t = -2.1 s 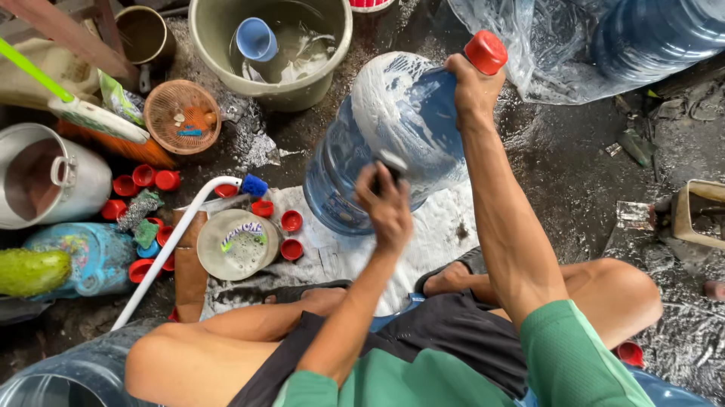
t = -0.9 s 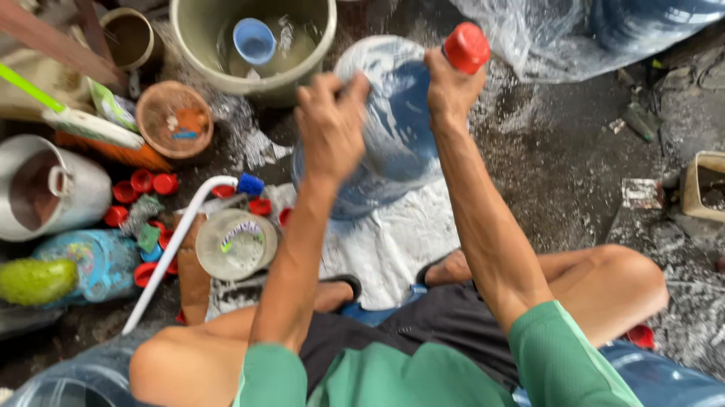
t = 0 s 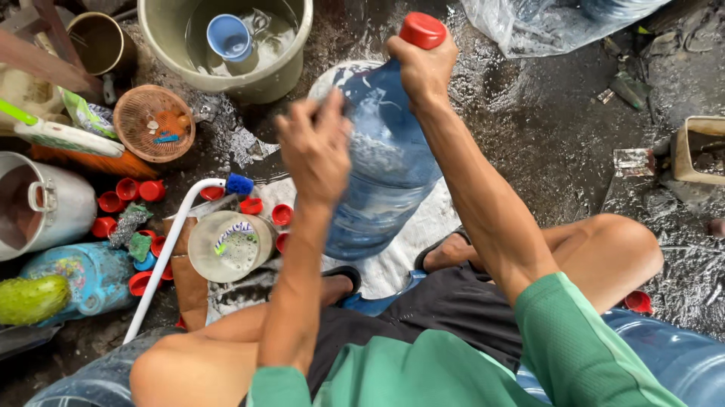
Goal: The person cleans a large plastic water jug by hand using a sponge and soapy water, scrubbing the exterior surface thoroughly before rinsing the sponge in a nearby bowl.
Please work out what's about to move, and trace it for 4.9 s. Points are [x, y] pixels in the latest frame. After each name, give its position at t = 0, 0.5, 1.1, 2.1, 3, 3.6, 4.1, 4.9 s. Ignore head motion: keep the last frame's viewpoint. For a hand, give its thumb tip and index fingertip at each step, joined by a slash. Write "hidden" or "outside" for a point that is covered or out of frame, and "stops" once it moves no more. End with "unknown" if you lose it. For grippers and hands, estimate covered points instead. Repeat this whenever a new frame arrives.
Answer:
large blue water jug with red cap: [374, 153] [368, 137] [350, 131] [350, 130] [342, 125] [325, 130] [334, 127] [340, 130]
small black scrub brush: [331, 107] [377, 154] [364, 162] [322, 80] hidden hidden hidden [351, 184]
left hand: [344, 120]/[335, 89] [391, 168]/[382, 145] [380, 174]/[363, 151] [326, 84]/[343, 79] [329, 114]/[337, 95] [362, 175]/[387, 162] [341, 141]/[352, 120] [365, 195]/[356, 180]
right hand: [386, 45]/[409, 27] [416, 37]/[441, 20] [407, 44]/[417, 40] [398, 53]/[408, 48] [370, 68]/[398, 50] [369, 93]/[382, 68] [405, 84]/[416, 65] [416, 85]/[427, 63]

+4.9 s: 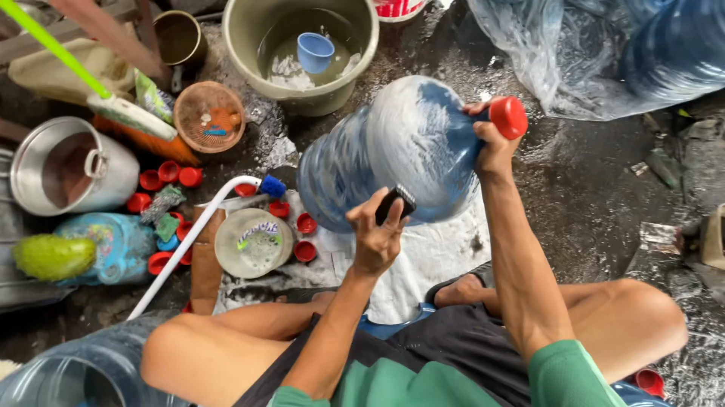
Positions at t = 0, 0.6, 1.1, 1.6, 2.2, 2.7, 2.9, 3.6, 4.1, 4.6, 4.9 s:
large blue water jug with red cap: [391, 153] [406, 169] [400, 163] [395, 159] [391, 157] [391, 150] [393, 156] [404, 175] [403, 173] [396, 157] [396, 158]
small black scrub brush: [395, 205] [430, 198] [428, 206] [371, 116] [431, 172] [371, 138] [406, 211] [357, 124] [393, 205] [426, 202] [406, 158]
left hand: [406, 217]/[401, 202] [439, 209]/[435, 188] [436, 207]/[424, 191] [374, 128]/[376, 103] [423, 186]/[446, 171] [383, 154]/[374, 127] [418, 221]/[408, 205] [362, 129]/[347, 105] [410, 217]/[395, 198] [436, 203]/[424, 187] [418, 165]/[403, 145]
right hand: [472, 125]/[485, 107] [484, 93]/[500, 99] [472, 93]/[489, 90] [457, 97]/[481, 89] [457, 90]/[486, 92] [467, 98]/[475, 97] [467, 108]/[477, 106] [453, 106]/[493, 87] [446, 102]/[471, 84] [461, 85]/[490, 80] [474, 89]/[498, 90]

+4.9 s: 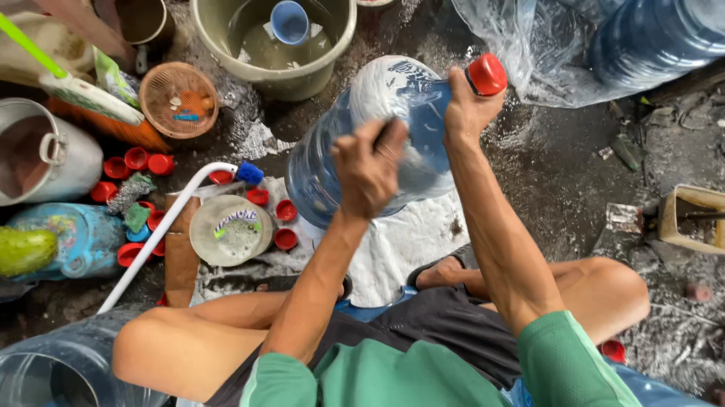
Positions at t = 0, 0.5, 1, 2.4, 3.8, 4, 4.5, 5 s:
large blue water jug with red cap: [376, 139] [390, 150] [405, 147] [364, 179] [368, 173] [366, 174] [365, 176] [370, 186]
small black scrub brush: [387, 136] [293, 118] [243, 217] [404, 167] [410, 207] [406, 149] [409, 180] [412, 183]
left hand: [399, 142]/[384, 122] [282, 102]/[294, 95] [254, 229]/[231, 215] [404, 186]/[399, 156] [395, 216]/[417, 210] [396, 158]/[418, 145] [402, 188]/[422, 178] [409, 201]/[418, 168]
right hand: [454, 69]/[477, 71] [494, 91]/[509, 95] [524, 105]/[535, 113] [447, 165]/[466, 159] [444, 157]/[440, 140] [442, 155]/[439, 137] [442, 154]/[439, 139] [429, 187]/[449, 163]

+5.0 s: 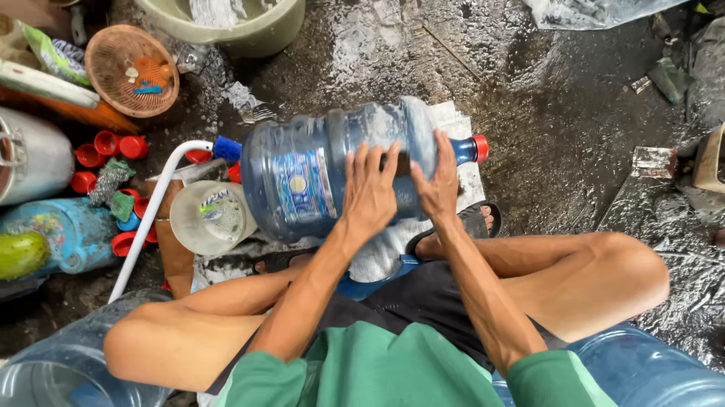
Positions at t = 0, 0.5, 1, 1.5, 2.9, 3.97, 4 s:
large blue water jug with red cap: [346, 167] [349, 166] [345, 166] [344, 157] [337, 140] [338, 154] [339, 152]
small black scrub brush: [391, 163] [390, 144] [384, 160] [386, 172] [373, 125] [317, 81] [318, 78]
left hand: [389, 184]/[396, 145] [418, 155]/[401, 134] [412, 176]/[398, 148] [408, 190]/[402, 162] [384, 140]/[376, 111] [335, 90]/[334, 75] [336, 89]/[335, 74]
right hand: [413, 163]/[437, 131] [414, 170]/[440, 140] [423, 159]/[436, 134] [422, 135]/[431, 114] [396, 110]/[424, 82] [396, 131]/[422, 97] [397, 130]/[423, 98]

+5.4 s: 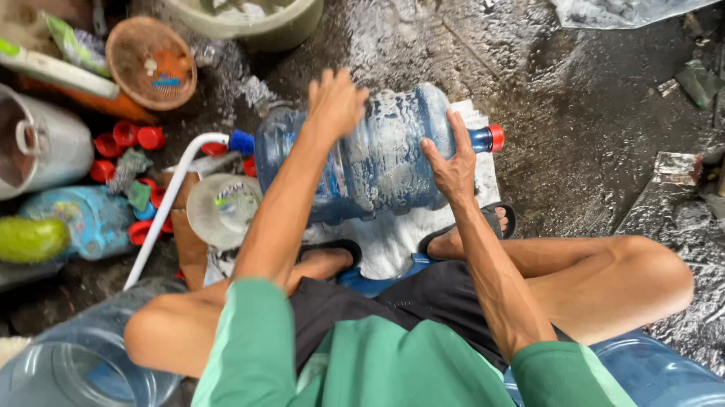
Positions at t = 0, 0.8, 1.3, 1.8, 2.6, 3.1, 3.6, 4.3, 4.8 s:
large blue water jug with red cap: [362, 153] [363, 156] [362, 155] [361, 155] [355, 148] [357, 142] [354, 139] [362, 143] [358, 150]
small black scrub brush: hidden [339, 165] [333, 136] [339, 126] [341, 145] [336, 114] [342, 98] [352, 74] [333, 112]
left hand: [360, 106]/[355, 107] [349, 174]/[335, 151] [348, 148]/[333, 123] [351, 139]/[337, 115] [362, 150]/[342, 129] [356, 128]/[343, 105] [380, 156]/[380, 150] [372, 88]/[369, 67] [351, 117]/[343, 94]
right hand: [425, 140]/[450, 111] [423, 137]/[451, 108] [423, 136]/[451, 110] [421, 131]/[446, 102] [416, 109]/[436, 82] [415, 99]/[437, 72] [411, 94]/[435, 67] [423, 120]/[449, 87] [471, 128]/[468, 129]

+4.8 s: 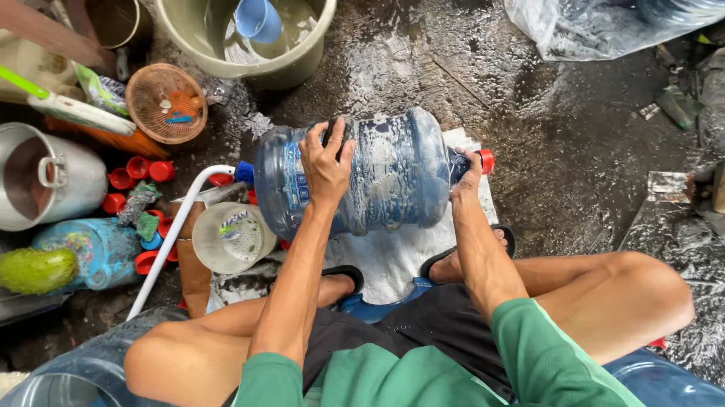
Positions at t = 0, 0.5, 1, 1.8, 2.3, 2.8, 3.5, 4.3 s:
small black scrub brush: [333, 135] [394, 151] [346, 158] [345, 205] [360, 205] [373, 215] [326, 97] [365, 198]
left hand: [349, 139]/[342, 118] [418, 160]/[412, 137] [367, 163]/[359, 145] [368, 212]/[349, 191] [383, 212]/[371, 191] [394, 221]/[384, 201] [351, 101]/[340, 80] [381, 208]/[371, 184]
right hand: [464, 150]/[461, 152] [466, 137]/[472, 154] [467, 148]/[473, 165] [483, 150]/[492, 155] [488, 150]/[500, 154] [490, 144]/[498, 151] [479, 153]/[485, 154] [492, 139]/[499, 147]

